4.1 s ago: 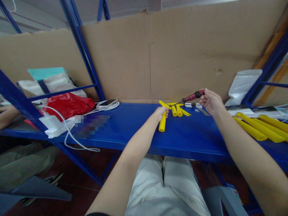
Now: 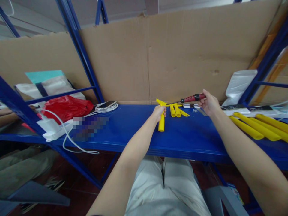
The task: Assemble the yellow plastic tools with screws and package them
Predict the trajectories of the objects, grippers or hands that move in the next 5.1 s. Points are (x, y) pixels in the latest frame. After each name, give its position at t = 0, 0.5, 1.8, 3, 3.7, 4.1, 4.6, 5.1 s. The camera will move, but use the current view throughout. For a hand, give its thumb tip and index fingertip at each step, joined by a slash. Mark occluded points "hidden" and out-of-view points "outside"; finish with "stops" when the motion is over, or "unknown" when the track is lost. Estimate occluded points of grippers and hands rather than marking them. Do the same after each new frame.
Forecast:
right hand: (203, 87)/(203, 95) (204, 86)/(204, 94) (204, 86)/(205, 94) (202, 87)/(205, 95) (197, 90)/(203, 95) stops

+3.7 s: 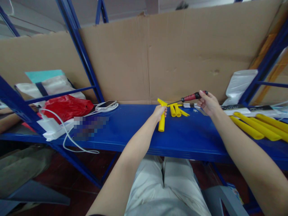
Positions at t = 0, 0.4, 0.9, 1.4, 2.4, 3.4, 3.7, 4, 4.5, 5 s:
red and black screwdriver: (190, 98) (191, 98) (191, 99) (190, 97) (184, 105) (173, 116) stops
right hand: (198, 90)/(204, 95) (199, 90)/(205, 96) (199, 89)/(202, 94) (198, 90)/(202, 94) (188, 95)/(194, 100) (187, 113)/(189, 115) (196, 112)/(195, 110) (196, 114)/(195, 112) (197, 114)/(193, 111) (195, 114)/(195, 115)

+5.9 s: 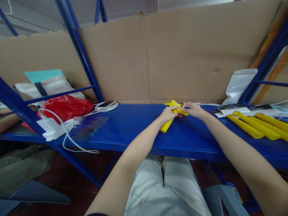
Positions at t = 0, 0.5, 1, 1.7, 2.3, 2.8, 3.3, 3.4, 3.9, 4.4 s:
left hand: (177, 114)/(179, 108) (176, 112)/(179, 106) (173, 115)/(180, 105) (174, 113)/(177, 102) (177, 115)/(177, 104) (177, 114)/(177, 104) (176, 113)/(175, 101) (177, 112)/(175, 102) (179, 114)/(179, 105) (179, 115)/(179, 105)
right hand: (181, 109)/(182, 110) (181, 107)/(181, 107) (181, 106)/(182, 108) (202, 107)/(200, 108) (201, 112)/(197, 111) (200, 112)/(197, 113) (194, 109)/(193, 109) (190, 107)/(190, 107) (180, 105)/(184, 104) (180, 105)/(183, 104)

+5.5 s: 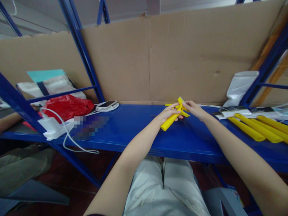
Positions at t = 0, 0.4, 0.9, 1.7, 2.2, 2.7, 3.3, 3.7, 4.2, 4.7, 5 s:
yellow T-shaped plastic tool: (174, 116) (170, 112) (167, 112) (167, 113) (168, 114) (170, 116) stops
red and black screwdriver: (179, 117) (179, 117) (174, 117) (185, 105) (198, 98) (200, 98) stops
left hand: (181, 112)/(180, 103) (173, 107)/(170, 100) (168, 108)/(166, 101) (169, 108)/(166, 102) (171, 110)/(170, 103) (175, 113)/(176, 106) stops
right hand: (181, 103)/(181, 105) (180, 110)/(180, 109) (178, 121)/(178, 115) (191, 94)/(195, 98) (211, 91)/(214, 95) (214, 90)/(218, 94) (214, 91)/(217, 93) stops

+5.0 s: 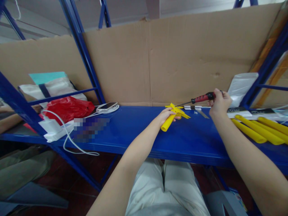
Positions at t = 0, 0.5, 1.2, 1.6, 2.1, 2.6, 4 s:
yellow T-shaped plastic tool: (171, 117) (171, 117) (170, 117) (167, 115) (165, 113) stops
red and black screwdriver: (201, 98) (200, 98) (197, 98) (193, 97) (189, 97) (190, 96) (193, 97)
left hand: (176, 114)/(177, 107) (176, 114)/(176, 107) (175, 113)/(173, 106) (170, 112)/(167, 102) (167, 110)/(164, 100) (167, 110)/(164, 100) (168, 110)/(166, 98)
right hand: (215, 91)/(219, 93) (214, 90)/(218, 93) (211, 92)/(213, 91) (208, 88)/(206, 92) (205, 88)/(206, 96) (207, 87)/(204, 93) (211, 91)/(206, 93)

